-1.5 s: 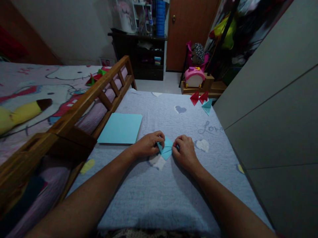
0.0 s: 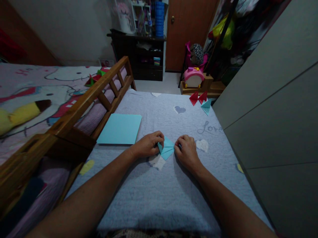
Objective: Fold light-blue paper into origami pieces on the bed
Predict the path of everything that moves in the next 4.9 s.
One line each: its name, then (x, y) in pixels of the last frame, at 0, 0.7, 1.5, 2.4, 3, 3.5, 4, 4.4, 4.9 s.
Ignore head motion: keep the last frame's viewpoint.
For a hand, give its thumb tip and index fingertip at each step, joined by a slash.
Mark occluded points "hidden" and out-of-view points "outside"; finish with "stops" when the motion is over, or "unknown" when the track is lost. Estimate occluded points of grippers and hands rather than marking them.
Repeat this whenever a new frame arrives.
right hand: (177, 146)/(175, 147) (178, 147)/(176, 146) (166, 150)/(164, 149) (165, 149)/(168, 136) (164, 151)/(168, 139) (164, 150)/(168, 140) (166, 148)/(171, 134) (171, 147)/(176, 132) (175, 146)/(178, 132)

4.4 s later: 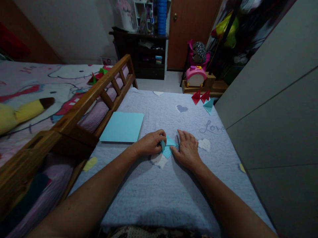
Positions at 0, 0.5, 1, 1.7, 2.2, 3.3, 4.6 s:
left hand: (161, 147)/(164, 148) (161, 147)/(165, 148) (161, 146)/(165, 148) (160, 147)/(164, 148) (159, 143)/(163, 141) (171, 143)/(169, 135) (160, 146)/(170, 137)
right hand: (172, 146)/(178, 131) (176, 145)/(180, 131) (180, 144)/(180, 128) (179, 141)/(184, 127) (175, 140)/(181, 127) (172, 141)/(176, 132) (175, 144)/(170, 145)

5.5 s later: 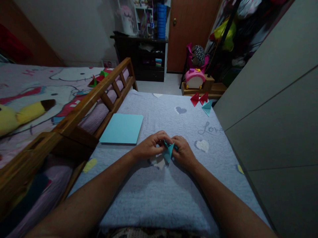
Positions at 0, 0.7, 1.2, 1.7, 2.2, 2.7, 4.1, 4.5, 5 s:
left hand: (167, 148)/(172, 146) (159, 149)/(162, 149) (160, 151)/(165, 152) (161, 144)/(167, 145) (160, 146)/(165, 146) (163, 150)/(165, 143) (170, 147)/(167, 149) (164, 147)/(170, 147) (162, 148)/(171, 148)
right hand: (169, 147)/(165, 147) (173, 147)/(167, 147) (173, 150)/(168, 148) (175, 147)/(170, 145) (175, 147)/(170, 145) (170, 149)/(168, 151) (169, 152)/(168, 152) (176, 153)/(169, 149) (176, 150)/(172, 149)

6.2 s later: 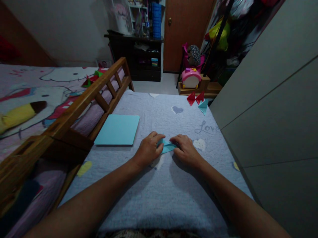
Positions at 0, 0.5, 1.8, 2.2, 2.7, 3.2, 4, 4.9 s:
left hand: (161, 143)/(165, 138) (161, 143)/(164, 141) (159, 145)/(166, 143) (159, 145)/(168, 143) (158, 145)/(167, 143) (161, 148)/(167, 146) (161, 149)/(170, 146) (162, 148)/(169, 144)

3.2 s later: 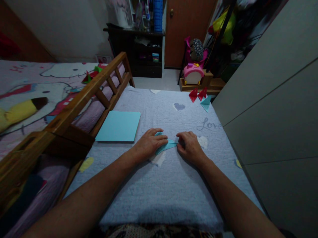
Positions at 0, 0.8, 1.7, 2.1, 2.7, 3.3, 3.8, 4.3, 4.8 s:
right hand: (179, 144)/(175, 139) (179, 145)/(175, 144) (178, 144)/(173, 144) (180, 145)/(173, 144) (184, 146)/(175, 146) (186, 146)/(180, 149) (186, 147)/(177, 148) (174, 152)/(167, 143) (170, 150)/(166, 143)

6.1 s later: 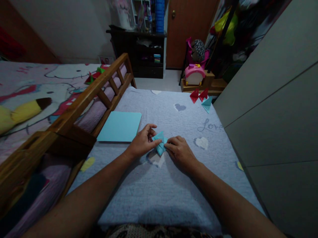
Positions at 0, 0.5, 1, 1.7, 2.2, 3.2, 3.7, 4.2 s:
folded light-blue origami paper: (160, 143) (163, 141) (171, 144) (169, 144) (169, 144) (171, 143) (169, 141) (167, 142)
left hand: (161, 141)/(158, 128) (166, 152)/(162, 138) (166, 149)/(170, 146) (165, 146)/(164, 140) (166, 150)/(166, 141) (162, 141)/(164, 143) (164, 140)/(164, 132) (161, 143)/(163, 140)
right hand: (165, 149)/(163, 149) (167, 149)/(164, 149) (183, 139)/(178, 141) (178, 145)/(176, 145) (175, 148)/(174, 140) (181, 145)/(177, 143) (177, 143)/(176, 139) (179, 145)/(175, 142)

